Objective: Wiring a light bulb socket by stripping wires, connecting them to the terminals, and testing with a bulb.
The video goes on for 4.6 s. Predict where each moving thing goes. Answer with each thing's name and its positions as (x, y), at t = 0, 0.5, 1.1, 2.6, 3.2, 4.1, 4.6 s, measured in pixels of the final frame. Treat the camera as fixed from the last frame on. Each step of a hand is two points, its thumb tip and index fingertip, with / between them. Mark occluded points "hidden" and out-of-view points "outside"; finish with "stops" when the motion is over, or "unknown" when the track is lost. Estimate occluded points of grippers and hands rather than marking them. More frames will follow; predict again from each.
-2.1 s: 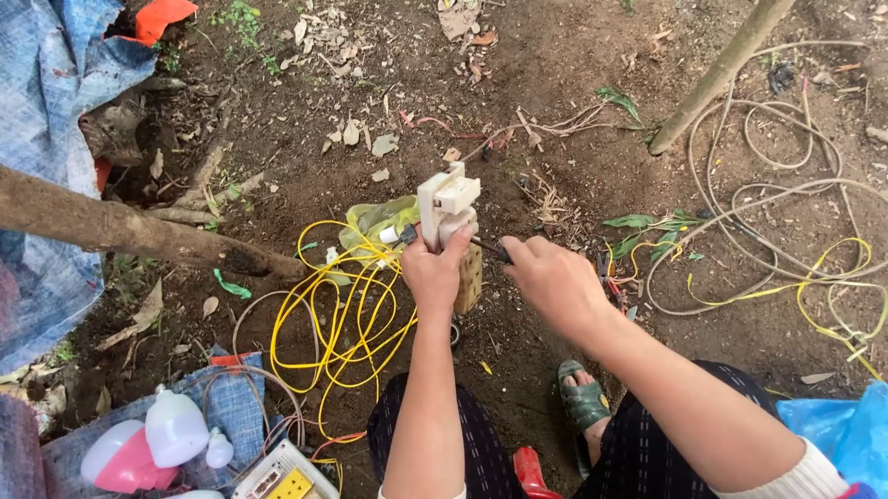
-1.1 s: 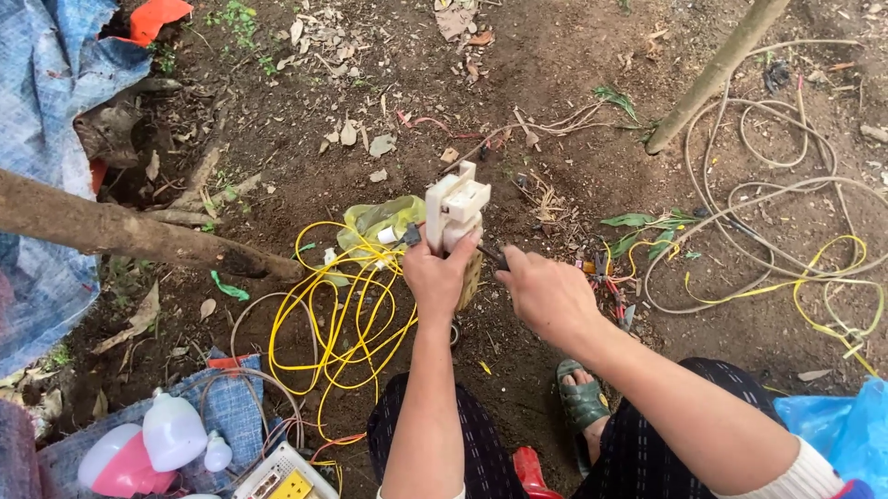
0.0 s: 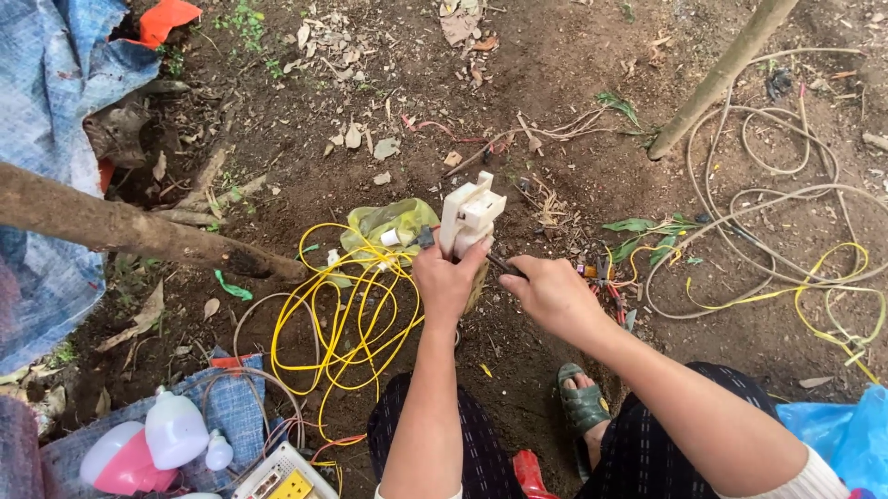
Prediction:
white and beige power socket board: (469, 225) (461, 225) (458, 240) (465, 241) (466, 230) (319, 359) (418, 356)
black-handled screwdriver: (508, 269) (520, 277) (525, 245) (516, 262) (529, 250) (536, 297) (511, 312)
left hand: (489, 248)/(468, 252) (482, 230)/(465, 224) (440, 226)/(436, 215) (465, 240)/(461, 262) (465, 233)/(465, 249) (261, 356)/(288, 347) (369, 340)/(387, 339)
right hand: (506, 282)/(505, 270) (515, 266)/(501, 272) (522, 255)/(517, 234) (521, 276)/(517, 260) (532, 261)/(525, 248) (507, 319)/(504, 295) (494, 325)/(490, 316)

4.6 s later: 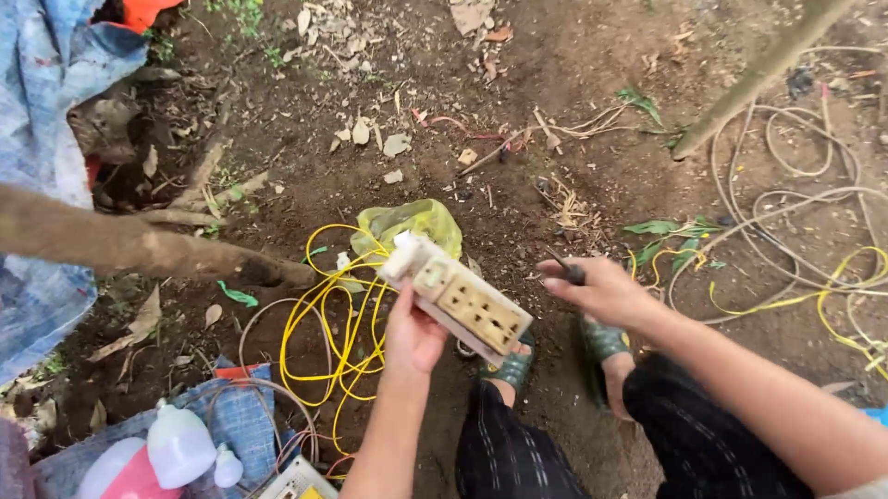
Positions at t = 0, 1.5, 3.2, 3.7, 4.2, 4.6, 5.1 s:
white and beige power socket board: (455, 298) (543, 247) (532, 219) stops
black-handled screwdriver: (570, 272) (591, 270) (542, 267) (546, 273) (554, 271) (536, 285) (544, 265)
short beige power cord: hidden (462, 298) (517, 295) (520, 301) (518, 295) (508, 275) (505, 273)
left hand: (403, 282)/(422, 278) (453, 303)/(454, 304) unknown
right hand: (549, 287)/(543, 272) (567, 272)/(573, 271) (515, 274)/(517, 278) (521, 277)/(522, 283) (526, 264)/(528, 271) (513, 295)/(516, 299) (513, 275)/(510, 259)

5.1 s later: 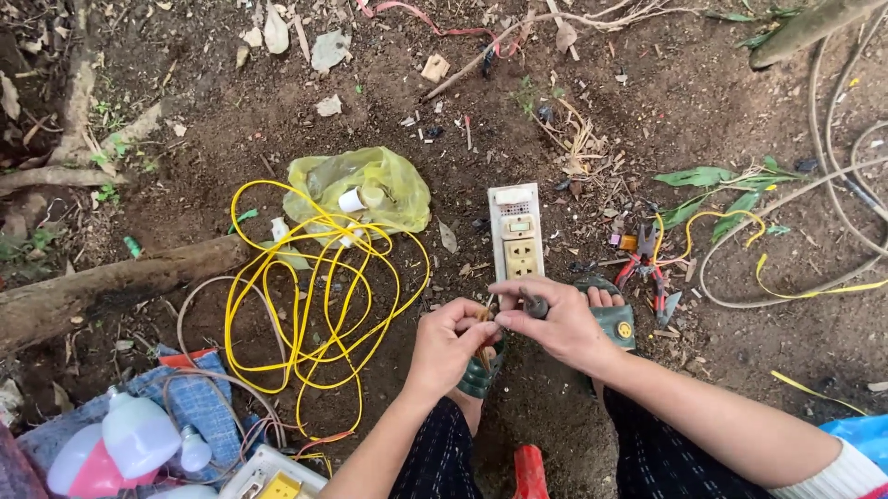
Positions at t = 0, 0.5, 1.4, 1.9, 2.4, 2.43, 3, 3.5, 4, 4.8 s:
black-handled screwdriver: (536, 306) (546, 313) (539, 367) (549, 367) (561, 358) (559, 355) (553, 360) (569, 334) (538, 267) (531, 261)
short beige power cord: (487, 310) (494, 311) (499, 353) (503, 357) (507, 369) (507, 370) (510, 377) (482, 360) (464, 322) (459, 321)
left hand: (494, 329)/(495, 319) (491, 318)/(499, 317) (512, 348)/(517, 351) (517, 350)/(522, 355) (522, 366)/(521, 375) (520, 363)/(520, 372) (519, 371)/(519, 375) (498, 352)/(501, 356) (462, 325)/(469, 327) (456, 323)/(464, 327)
right hand: (497, 319)/(493, 295) (516, 310)/(516, 313) (534, 334)/(551, 342) (537, 339)/(548, 340) (545, 375)/(552, 368) (543, 376)/(544, 362) (540, 378)/(551, 377) (564, 340)/(556, 338) (554, 257)/(528, 230) (549, 251)/(521, 230)

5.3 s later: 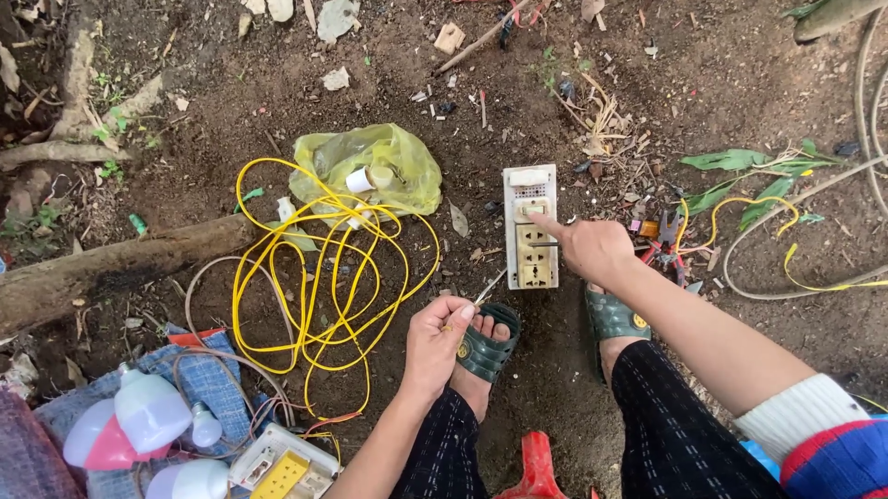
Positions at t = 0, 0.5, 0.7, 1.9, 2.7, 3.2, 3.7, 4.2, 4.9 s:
black-handled screwdriver: (552, 244) (560, 258) (563, 276) (609, 244) stops
short beige power cord: (473, 306) (472, 307) (474, 307) (487, 305) (503, 372) (498, 316) (448, 357) stops
left hand: (470, 306)/(478, 311) (469, 306)/(478, 312) (468, 306)/(478, 313) (482, 313)/(491, 315) (525, 374)/(523, 375) (485, 321)/(497, 333) (364, 260)/(354, 241) (363, 264)/(348, 242) (528, 359)/(529, 356)
right hand: (572, 232)/(538, 208) (571, 277)/(562, 242) (567, 287)/(563, 262) (539, 306)/(532, 273) (538, 369)/(559, 389) (499, 385)/(501, 365) (537, 398)/(534, 389) (539, 387)/(527, 367) (547, 330)/(534, 320)

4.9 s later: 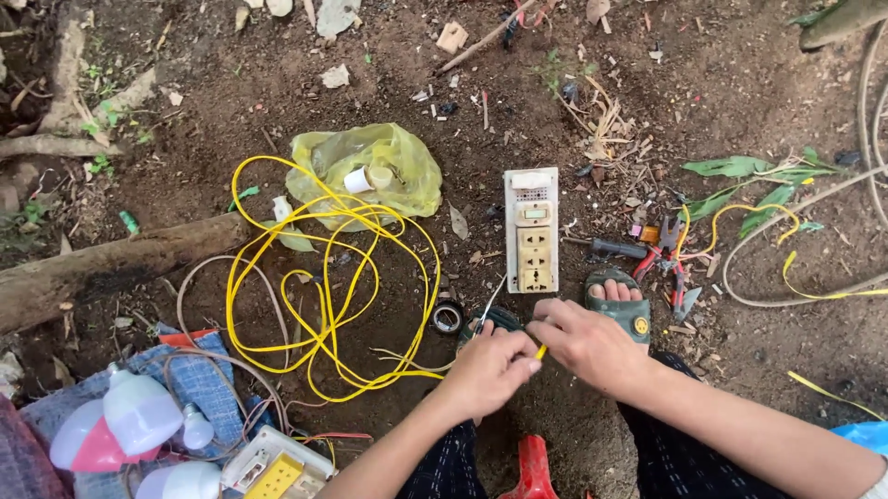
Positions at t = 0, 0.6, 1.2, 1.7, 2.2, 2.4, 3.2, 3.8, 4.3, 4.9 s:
yellow cable with white plug: (330, 288) (333, 285) (331, 283) (332, 281) (335, 283) (335, 283) (333, 286) (344, 279) (332, 259) (375, 267)
white bulb socket: (357, 180) (357, 180) (357, 180) (357, 180) (357, 180) (357, 180) (357, 180) (357, 180) (362, 165) (372, 194)
left hand: (532, 364)/(533, 360) (488, 309)/(497, 292) (477, 312)/(490, 291) (474, 314)/(478, 293) (356, 317)/(350, 297) (369, 286)/(370, 270) (494, 325)/(498, 317) (507, 308)/(511, 296) (374, 206)/(375, 196) (362, 221)/(363, 214)
right hand: (550, 333)/(536, 324) (563, 274)/(564, 259) (549, 268)/(546, 262) (553, 266)/(547, 260) (573, 287)/(564, 256) (563, 297)/(554, 273) (539, 300)/(522, 282) (549, 294)/(541, 313) (567, 312)/(552, 329) (566, 324)/(554, 338)

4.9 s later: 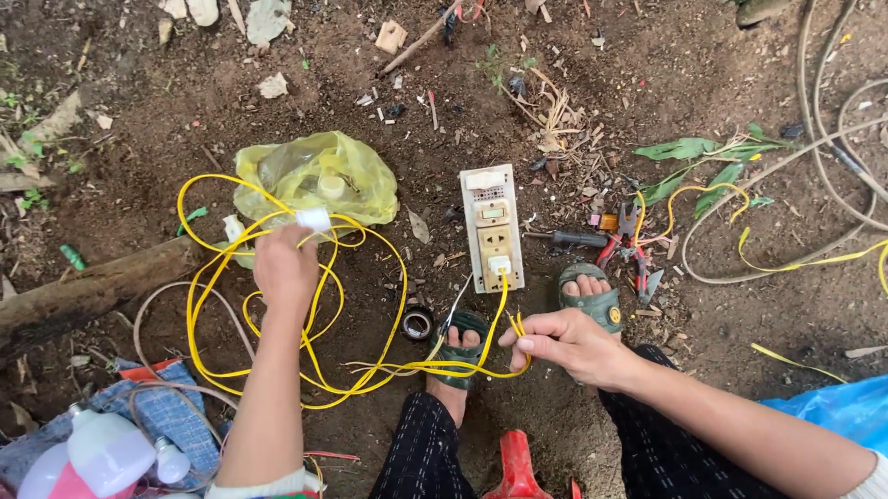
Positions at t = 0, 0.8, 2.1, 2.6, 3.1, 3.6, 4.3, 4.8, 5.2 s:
yellow cable with white plug: (319, 302) (273, 292) (275, 287) (292, 296) (298, 298) stops
white bulb socket: (314, 219) hidden hidden (322, 250) stops
white round socket cap: hidden hidden (305, 199) (412, 281) (473, 297) (493, 310) (457, 299) (460, 309) (466, 313)
left hand: (309, 245)/(309, 237) (334, 200)/(338, 187) (321, 209)/(296, 194) (416, 291)/(406, 264) (451, 283)/(491, 286) (489, 306)/(513, 295) (478, 318)/(467, 283) (474, 323)/(469, 291) (479, 330)/(472, 299)
right hand: (519, 343)/(509, 358) (520, 334)/(511, 351) (521, 338)/(508, 335) (504, 335)/(501, 356) (505, 331)/(504, 355) (504, 329)/(510, 359) (511, 327)/(503, 340) (509, 325)/(492, 318) (510, 323)/(496, 319)

